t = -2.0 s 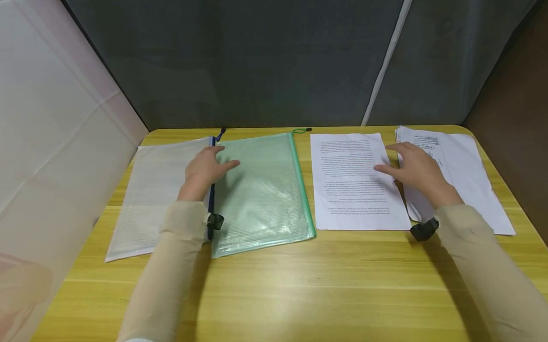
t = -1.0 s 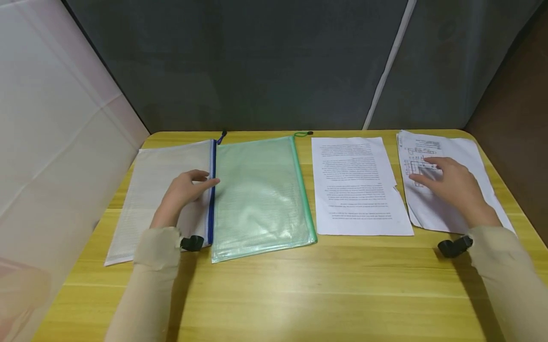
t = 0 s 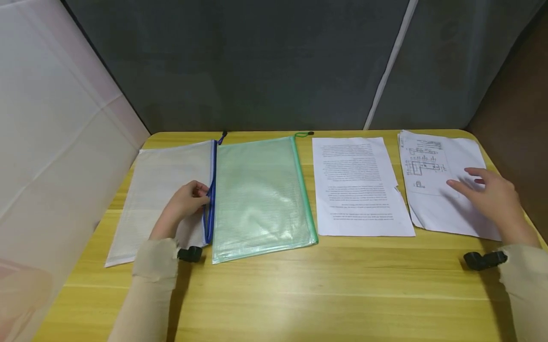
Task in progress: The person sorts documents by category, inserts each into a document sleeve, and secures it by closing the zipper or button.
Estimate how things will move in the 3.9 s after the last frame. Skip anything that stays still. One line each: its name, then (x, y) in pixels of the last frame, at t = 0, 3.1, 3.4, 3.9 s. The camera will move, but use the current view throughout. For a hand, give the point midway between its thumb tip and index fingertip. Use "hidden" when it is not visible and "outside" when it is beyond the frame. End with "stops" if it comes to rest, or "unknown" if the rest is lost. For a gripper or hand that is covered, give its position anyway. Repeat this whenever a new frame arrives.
papers with technical drawing: (448, 185) (433, 171) (416, 169) hidden
left hand: (198, 196) (176, 193) (177, 193) unknown
right hand: (445, 175) (462, 183) (446, 183) unknown

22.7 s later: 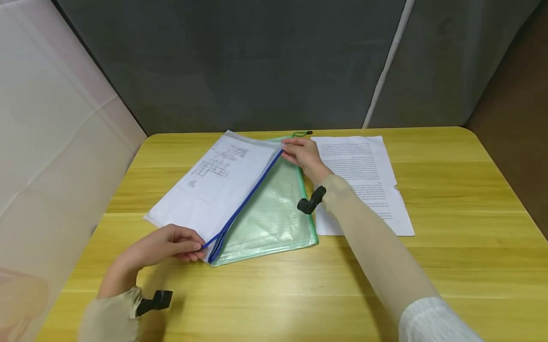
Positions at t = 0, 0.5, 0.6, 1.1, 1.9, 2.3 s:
clear document sleeve with blue zipper: (215, 192) (215, 192) (216, 192) (216, 193) (202, 194) hidden
papers with technical drawing: (215, 191) (215, 191) (215, 191) (216, 192) (200, 193) hidden
left hand: (193, 247) (182, 263) (179, 267) (172, 268) (183, 238) unknown
right hand: (271, 144) (271, 144) (272, 144) (272, 144) (255, 148) unknown

